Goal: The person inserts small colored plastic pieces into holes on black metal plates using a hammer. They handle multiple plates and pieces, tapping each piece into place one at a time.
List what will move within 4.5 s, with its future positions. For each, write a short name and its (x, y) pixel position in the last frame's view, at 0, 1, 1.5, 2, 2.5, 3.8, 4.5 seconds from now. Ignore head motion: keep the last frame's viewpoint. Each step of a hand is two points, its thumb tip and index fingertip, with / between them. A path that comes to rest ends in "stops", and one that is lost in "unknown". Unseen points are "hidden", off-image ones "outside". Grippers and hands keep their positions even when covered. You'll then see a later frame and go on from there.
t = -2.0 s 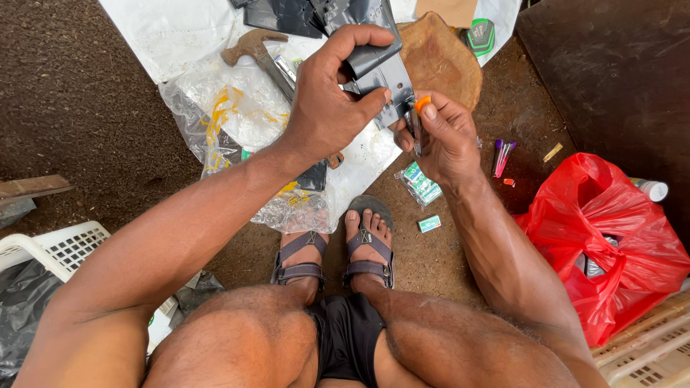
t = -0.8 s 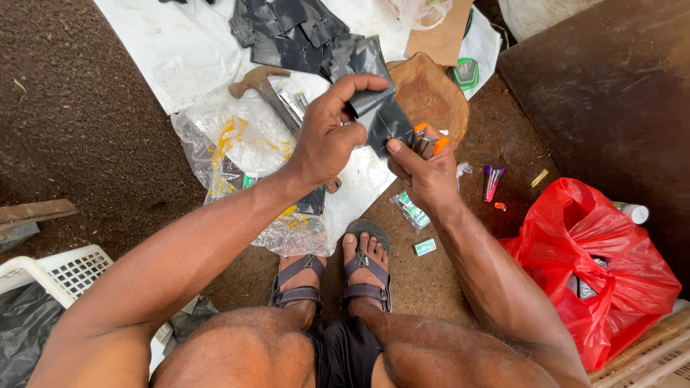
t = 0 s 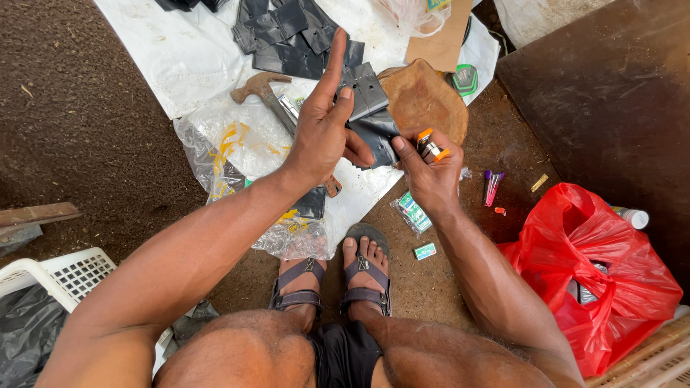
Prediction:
bundle of black perforated plastic bags: (369, 112) (367, 88) (376, 92) (379, 96) (376, 97) (380, 99) (377, 103)
small metal stapler with orange tips: (430, 148) (404, 156) (404, 154) (403, 154) (415, 149) (400, 160) (437, 145)
left hand: (349, 90)/(342, 37) (377, 117)/(373, 71) (386, 122)/(388, 81) (388, 124)/(390, 84) (386, 127)/(388, 85) (390, 125)/(392, 85) (366, 135)/(387, 92)
right hand: (395, 139)/(399, 142) (415, 145)/(397, 140) (413, 141)/(395, 138) (410, 142)/(398, 141) (424, 133)/(406, 132) (406, 149)/(390, 146) (402, 147)/(408, 134)

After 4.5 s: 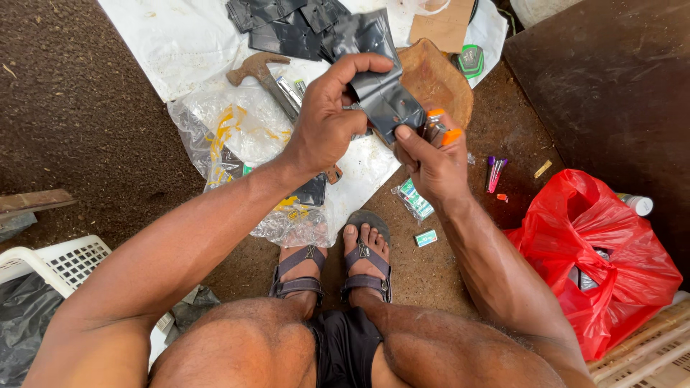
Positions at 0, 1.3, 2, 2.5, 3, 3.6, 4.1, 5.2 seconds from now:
bundle of black perforated plastic bags: (377, 84) (374, 88) (363, 61) (370, 68) (375, 72) (371, 73) stops
small metal stapler with orange tips: (440, 129) (446, 119) (398, 138) (399, 133) (400, 132) (412, 132) (413, 134) (430, 134)
left hand: (365, 118)/(388, 72) (383, 101)/(385, 77) (380, 95)/(376, 47) (384, 97)/(384, 53) (387, 103)/(389, 58) (385, 107)/(385, 61) (387, 108)/(384, 60) (385, 102)/(382, 59)
right hand: (402, 132)/(409, 118) (416, 111)/(412, 119) (412, 125)/(388, 120) (410, 116)/(391, 117) (406, 115)/(396, 118) (423, 116)/(403, 115) (428, 117)/(405, 113) (404, 133)/(398, 122)

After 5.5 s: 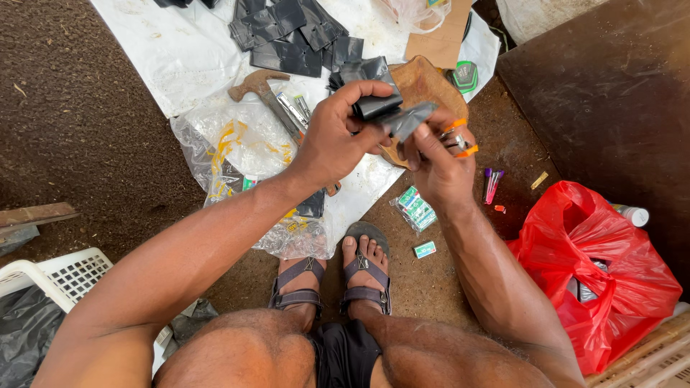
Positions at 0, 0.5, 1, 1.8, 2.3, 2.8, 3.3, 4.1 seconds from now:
bundle of black perforated plastic bags: (377, 102) (372, 107) (378, 112) (368, 85) (368, 86) (373, 89) stops
small metal stapler with orange tips: (456, 141) (431, 137) (434, 141) (428, 135) (399, 154) (401, 148) (400, 148) (413, 142)
left hand: (385, 127)/(390, 97) (351, 88)/(344, 36) (368, 99)/(382, 82) (386, 111)/(385, 76) (383, 108)/(383, 77) (386, 113)/(389, 80) (387, 115)/(388, 85) (389, 121)/(391, 91)
right hand: (420, 131)/(418, 120) (392, 137)/(401, 144) (400, 134)/(406, 133) (424, 136)/(409, 123) (415, 138)/(390, 135) (413, 131)/(392, 127) (410, 130)/(394, 134) (423, 126)/(408, 128)

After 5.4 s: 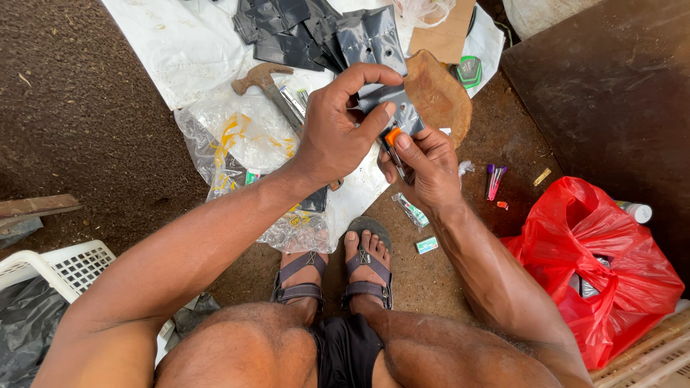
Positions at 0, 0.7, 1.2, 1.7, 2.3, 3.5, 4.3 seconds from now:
bundle of black perforated plastic bags: (379, 89) (387, 82) (382, 97) (373, 72) (377, 76) (377, 86) (379, 85)
small metal stapler with orange tips: (396, 151) (440, 134) (438, 133) (429, 128) (405, 144) (405, 141) (415, 136)
left hand: (388, 105)/(396, 81) (377, 79)/(394, 79) (359, 87)/(391, 81) (389, 101)/(388, 64) (387, 105)/(390, 69) (390, 110)/(390, 76) (391, 114)/(395, 77)
right hand: (402, 134)/(389, 136) (395, 136)/(411, 117) (402, 128)/(408, 128) (431, 122)/(418, 122) (417, 129)/(395, 124) (415, 127)/(398, 126) (421, 121)/(410, 122)

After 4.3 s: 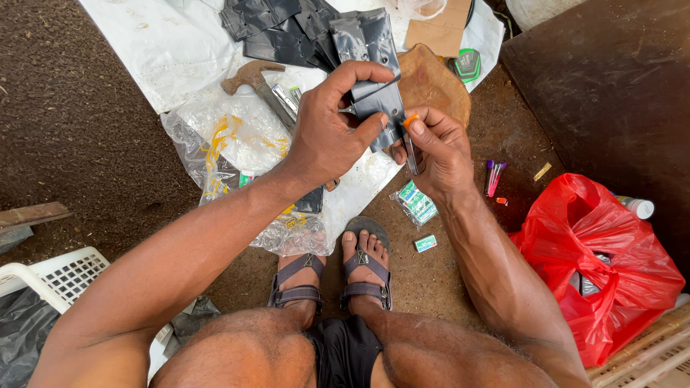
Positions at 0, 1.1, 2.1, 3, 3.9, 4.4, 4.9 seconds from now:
bundle of black perforated plastic bags: (372, 86) (372, 99) (370, 99) (380, 94) (380, 96) (385, 98) (397, 91)
small metal stapler with orange tips: (410, 137) (409, 138) (411, 130) (418, 145) (410, 139) (408, 148) (419, 151)
left hand: (385, 116)/(388, 79) (403, 131)/(390, 92) (395, 131)/(388, 94) (407, 132)/(396, 88) (397, 130)/(400, 91) (394, 135)/(400, 98) (408, 122)/(418, 88)
right hand: (416, 122)/(404, 123) (417, 127)/(403, 119) (397, 136)/(407, 124) (404, 143)/(423, 139) (397, 147)/(416, 132) (394, 161)/(410, 152) (440, 137)/(414, 139)

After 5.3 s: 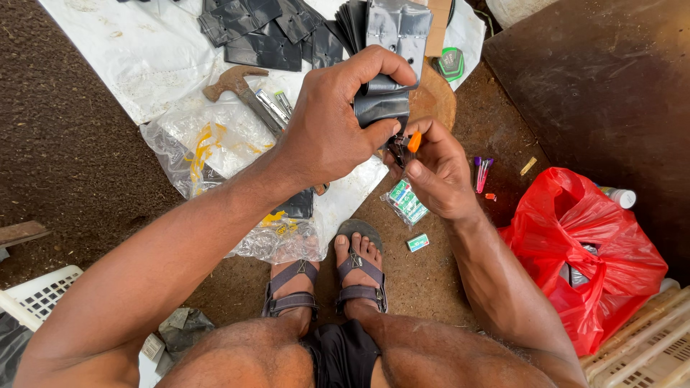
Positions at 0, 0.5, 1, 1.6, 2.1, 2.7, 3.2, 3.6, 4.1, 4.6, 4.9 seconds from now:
bundle of black perforated plastic bags: (386, 84) (388, 88) (390, 92) (380, 70) (383, 70) (389, 83) (391, 85) (390, 86) (390, 89) (379, 73) (380, 71)
small metal stapler with orange tips: (406, 144) (412, 144) (414, 138) (411, 146) (423, 144) (427, 145) (424, 147) (423, 145) (423, 144) (408, 154) (386, 155)
left hand: (399, 117)/(409, 80) (406, 137)/(411, 87) (404, 139)/(413, 89) (397, 114)/(402, 70) (390, 111)/(392, 58) (397, 123)/(411, 74) (402, 126)/(415, 78) (401, 126)/(415, 78) (399, 128)/(412, 83) (389, 111)/(394, 61) (386, 105)/(393, 65)
right hand: (413, 162)/(402, 136) (421, 149)/(423, 135) (419, 146)/(412, 134) (442, 147)/(399, 137) (442, 143)/(407, 121) (443, 144)/(413, 127) (437, 145)/(415, 128) (435, 143)/(419, 127) (438, 145)/(412, 127) (427, 149)/(404, 133) (394, 160)/(388, 149)

